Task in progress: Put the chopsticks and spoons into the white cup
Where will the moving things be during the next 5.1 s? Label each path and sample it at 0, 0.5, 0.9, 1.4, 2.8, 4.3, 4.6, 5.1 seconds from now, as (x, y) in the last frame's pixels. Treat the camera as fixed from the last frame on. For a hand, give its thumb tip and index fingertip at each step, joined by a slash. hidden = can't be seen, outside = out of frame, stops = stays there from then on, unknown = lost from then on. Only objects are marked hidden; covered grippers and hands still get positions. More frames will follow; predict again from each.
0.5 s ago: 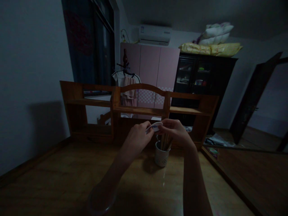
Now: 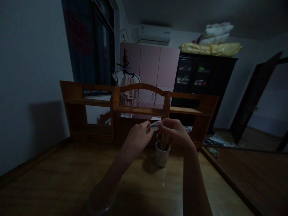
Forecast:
white soup spoon: (155, 124) (155, 124) (155, 125) (155, 125) (169, 126) (159, 143) (160, 146) (160, 147)
left hand: (152, 128)/(153, 131) (152, 128)/(153, 131) (153, 128)/(153, 133) (154, 128)/(153, 133) (148, 119)/(150, 120) (149, 121)/(148, 126) stops
right hand: (159, 127)/(158, 126) (160, 127)/(158, 127) (159, 127)/(158, 127) (159, 128)/(158, 128) (174, 120)/(173, 119) (162, 139)/(159, 138) (163, 141)/(159, 142) (163, 144)/(160, 145)

